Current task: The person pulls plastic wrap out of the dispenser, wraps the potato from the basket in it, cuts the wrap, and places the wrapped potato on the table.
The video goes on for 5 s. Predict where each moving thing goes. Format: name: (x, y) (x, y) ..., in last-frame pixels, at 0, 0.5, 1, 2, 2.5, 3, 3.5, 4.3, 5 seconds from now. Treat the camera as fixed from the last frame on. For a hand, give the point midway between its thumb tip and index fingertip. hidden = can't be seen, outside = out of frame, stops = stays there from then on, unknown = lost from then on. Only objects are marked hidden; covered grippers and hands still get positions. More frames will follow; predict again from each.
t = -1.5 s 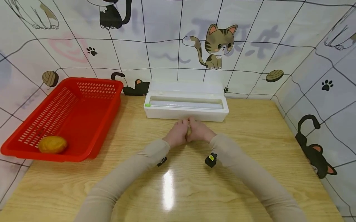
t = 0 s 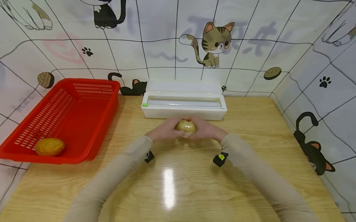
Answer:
plastic-wrapped pale potato: (186, 128) (187, 133) (182, 131) (184, 129) (183, 129) (184, 134) (183, 134) (182, 132) (242, 123)
left hand: (188, 127) (186, 127) (186, 127) (184, 128) (184, 131) (186, 133) (184, 125) (182, 123) (177, 130)
right hand: (189, 130) (187, 136) (184, 135) (187, 126) (186, 130) (187, 131) (186, 130) (186, 131) (244, 122)

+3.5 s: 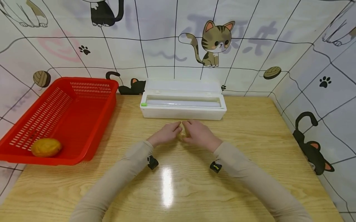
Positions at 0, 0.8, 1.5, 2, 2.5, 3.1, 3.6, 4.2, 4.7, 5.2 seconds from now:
plastic-wrapped pale potato: (182, 134) (182, 132) (241, 123) (257, 119) (260, 119) (265, 120) stops
left hand: (183, 125) (181, 123) (177, 130) (170, 126) (156, 106) (153, 107) (155, 103) (154, 97) stops
right hand: (185, 130) (185, 131) (243, 122) (259, 120) (257, 108) (218, 110) (215, 105) (189, 101) (208, 102) (217, 103)

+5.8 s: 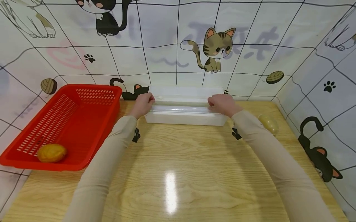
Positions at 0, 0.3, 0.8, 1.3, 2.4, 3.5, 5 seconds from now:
left hand: (156, 101) (156, 101) (156, 101) (156, 101) (156, 100) (156, 100) (155, 90)
right hand: (214, 108) (222, 106) (221, 110) (219, 109) (221, 105) (198, 108) (221, 101)

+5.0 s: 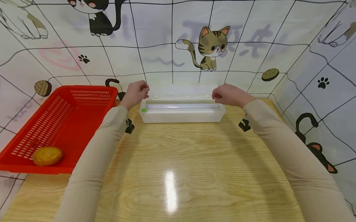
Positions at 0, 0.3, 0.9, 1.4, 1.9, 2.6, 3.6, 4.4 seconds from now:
clear plastic wrap sheet: (181, 101) (181, 100) (180, 100) (180, 99) (181, 97) (182, 94) (183, 91) (182, 89)
left hand: (150, 90) (149, 87) (148, 85) (147, 85) (146, 82) (146, 77) (145, 72) (142, 68)
right hand: (217, 100) (218, 97) (218, 99) (220, 96) (222, 92) (226, 86) (229, 82) (229, 73)

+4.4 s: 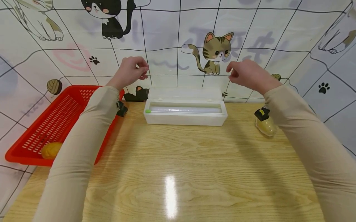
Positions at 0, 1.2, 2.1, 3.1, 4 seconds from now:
clear plastic wrap sheet: (187, 90) (187, 84) (188, 79) (188, 72) (186, 139)
left hand: (150, 69) (146, 57) (143, 45) (138, 26) (145, 163)
right hand: (232, 76) (238, 62) (244, 51) (251, 32) (245, 171)

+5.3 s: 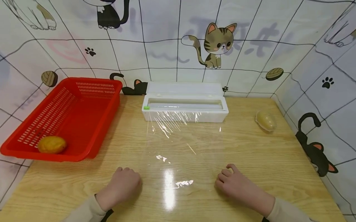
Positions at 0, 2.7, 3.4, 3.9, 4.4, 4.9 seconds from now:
golden-yellow potato: hidden hidden (146, 122) (176, 136) (183, 144) (186, 150)
right hand: (225, 186) (227, 176) (227, 173) (225, 174) stops

